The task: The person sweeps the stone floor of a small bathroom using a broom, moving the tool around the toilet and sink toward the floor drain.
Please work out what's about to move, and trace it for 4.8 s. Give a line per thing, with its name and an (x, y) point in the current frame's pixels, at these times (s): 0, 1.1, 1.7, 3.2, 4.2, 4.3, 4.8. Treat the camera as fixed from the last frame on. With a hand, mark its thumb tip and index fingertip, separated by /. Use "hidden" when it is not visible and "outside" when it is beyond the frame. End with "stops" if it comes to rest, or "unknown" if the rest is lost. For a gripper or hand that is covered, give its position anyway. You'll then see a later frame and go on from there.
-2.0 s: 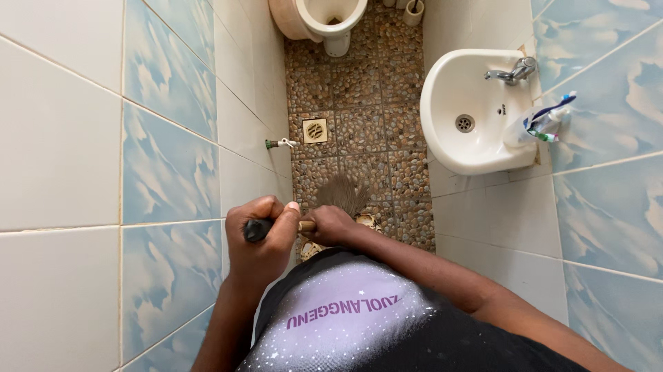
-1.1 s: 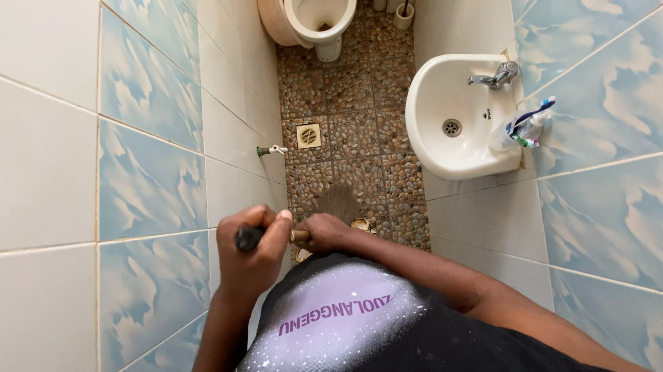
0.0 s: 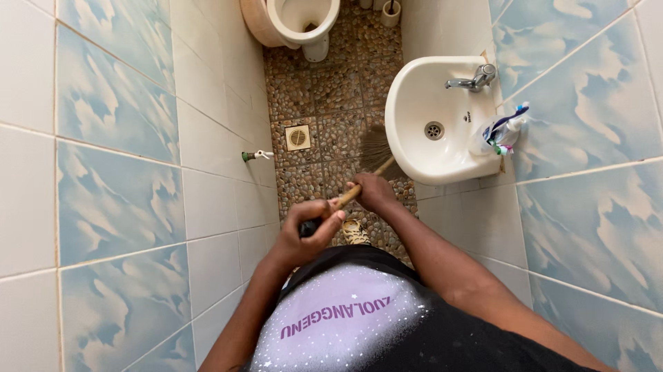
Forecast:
string mop with wooden handle: (379, 172) (342, 193) (376, 233) (394, 227) (366, 145) (367, 141) (355, 126)
left hand: (343, 215)/(327, 232) (315, 253)/(298, 264) (344, 244)/(320, 264) (374, 235)/(354, 255) (381, 201)/(368, 212) (388, 205)/(379, 213) (372, 179)/(364, 183)
right hand: (346, 184)/(353, 193) (319, 202)/(329, 210) (344, 236)/(346, 237) (355, 222)/(363, 230) (350, 163)/(357, 166) (358, 163)/(357, 157) (354, 161)/(351, 153)

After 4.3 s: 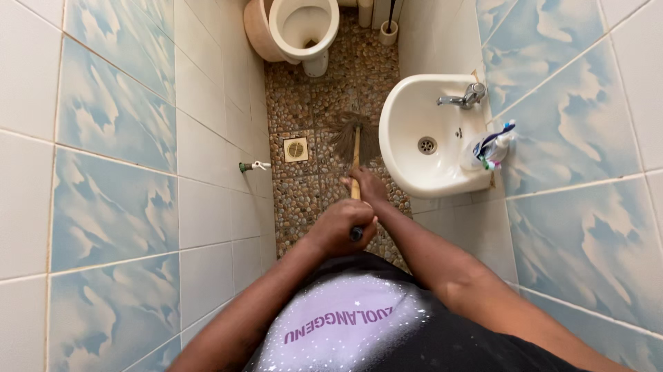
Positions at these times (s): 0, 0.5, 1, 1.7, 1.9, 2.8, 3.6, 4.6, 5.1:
string mop with wooden handle: (356, 160) (346, 144) (318, 92) (319, 26) (320, 12) (335, 24) (278, 29) (279, 39) (309, 33)
left hand: (372, 224)/(363, 232) (359, 197)/(352, 201) (317, 136)/(315, 135) (320, 68)/(316, 73) (328, 64)/(317, 71) (320, 44)/(314, 54) (284, 27)/(280, 40) (254, 38)/(248, 44) (294, 22)/(290, 33)
right hand: (349, 180)/(348, 174) (345, 178)/(342, 169) (321, 139)/(323, 119) (339, 74)/(347, 87) (335, 65)/(346, 64) (322, 63)/(329, 68) (269, 73)/(280, 78) (266, 90)/(277, 94) (299, 80)/(307, 87)

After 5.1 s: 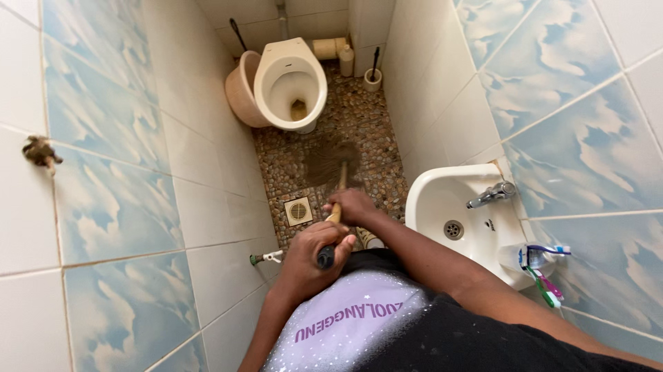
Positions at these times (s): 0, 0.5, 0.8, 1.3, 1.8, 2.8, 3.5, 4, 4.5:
string mop with wooden handle: (342, 186) (375, 164) (388, 186) (387, 176) (370, 153) (343, 182) (307, 204) (260, 220) (266, 212)
left hand: (350, 241)/(344, 246) (385, 227)/(368, 238) (357, 229)/(354, 235) (360, 204)/(352, 215) (361, 197)/(359, 203) (350, 232)/(347, 235) (286, 270)/(281, 271) (274, 288)/(269, 296) (261, 280)/(263, 286)
right hand: (325, 209)/(334, 211) (357, 188)/(366, 190) (353, 208)/(364, 212) (345, 190)/(362, 200) (343, 169)/(351, 175) (332, 204)/(339, 206) (295, 226)/(303, 227) (266, 250)/(273, 244) (267, 238)/(277, 238)

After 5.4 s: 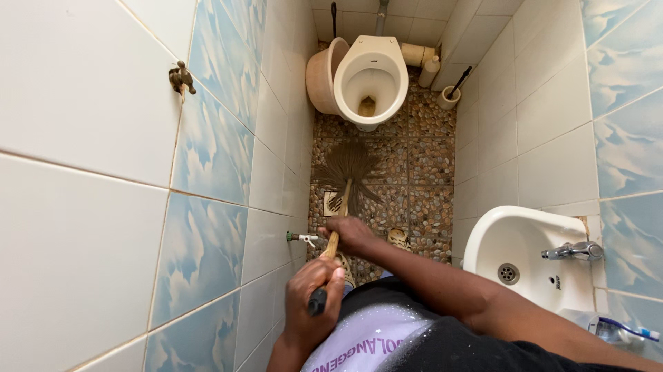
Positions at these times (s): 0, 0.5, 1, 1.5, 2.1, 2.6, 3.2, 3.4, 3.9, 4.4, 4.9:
string mop with wooden handle: (343, 210) (364, 191) (433, 203) (358, 199) (424, 201) (392, 209) (395, 210) (432, 211) (427, 215) (361, 235) (415, 288)
left hand: (338, 271)/(333, 286) (356, 241)/(356, 242) (407, 250)/(407, 255) (349, 260)/(348, 265) (414, 248)/(408, 250) (359, 256)/(346, 267) (414, 266)/(398, 270) (447, 263)/(435, 268) (411, 259)/(399, 257) (362, 310)/(345, 318) outside
right hand: (320, 233)/(333, 238) (340, 212)/(351, 215) (398, 215)/(408, 223) (323, 222)/(335, 226) (390, 217)/(392, 220) (353, 222)/(359, 228) (360, 222)/(366, 225) (393, 221)/(398, 225) (381, 216)/(387, 225) (328, 241)/(335, 241) (387, 274)/(387, 282)

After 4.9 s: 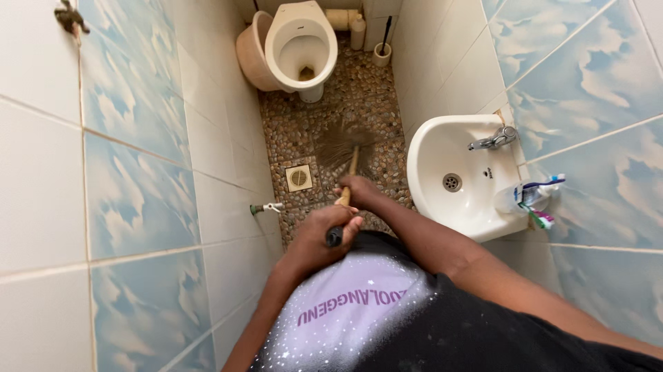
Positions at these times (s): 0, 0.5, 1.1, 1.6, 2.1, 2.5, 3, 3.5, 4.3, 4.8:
string mop with wooden handle: (352, 172) (343, 226) (322, 227) (299, 256) (309, 236) (346, 241) (381, 235) (281, 258) (383, 249) (333, 259)
left hand: (357, 222)/(351, 229) (374, 298)/(367, 310) (341, 305)/(333, 314) (282, 329)/(272, 346) (322, 318)/(315, 327) (326, 308)/(321, 314) (345, 301)/(335, 303) (270, 338)/(261, 359) (354, 313)/(344, 320) (288, 337)/(282, 350)
right hand: (338, 186)/(341, 194) (325, 248)/(330, 244) (312, 239)/(320, 239) (282, 271)/(296, 270) (301, 244)/(310, 244) (319, 256)/(326, 252) (347, 242)/(357, 248) (261, 278)/(274, 277) (349, 253)/(357, 254) (301, 267)/(310, 267)

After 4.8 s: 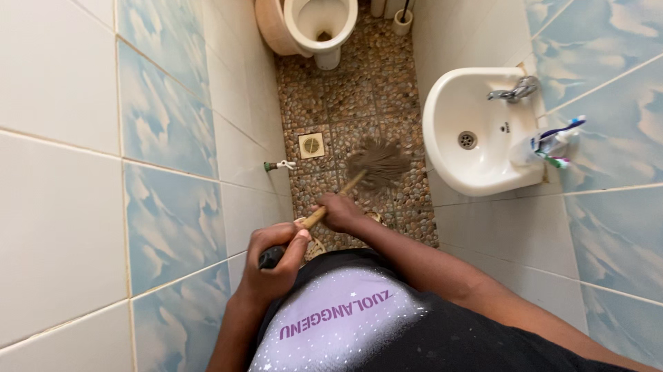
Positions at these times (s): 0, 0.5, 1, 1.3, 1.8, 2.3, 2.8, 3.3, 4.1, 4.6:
string mop with wooden handle: (345, 190) (305, 198) (340, 245) (368, 251) (366, 237) (392, 254) (430, 254) (384, 268) (452, 258) (432, 237)
left hand: (304, 235)/(298, 248) (292, 258)/(289, 266) (336, 283)/(319, 308) (379, 300)/(364, 324) (376, 298)/(366, 317) (382, 291)/(377, 306) (380, 286)/(379, 303) (396, 322)/(384, 336) (438, 303)/(419, 317) (460, 321)/(442, 328)
right hand: (312, 211)/(321, 213) (289, 215)/(299, 216) (320, 270)/(323, 264) (333, 271)/(336, 267) (333, 254)/(337, 253) (351, 269)/(346, 263) (376, 254)/(379, 262) (335, 283)/(342, 281) (391, 255)/(398, 260) (383, 236)/(390, 239)

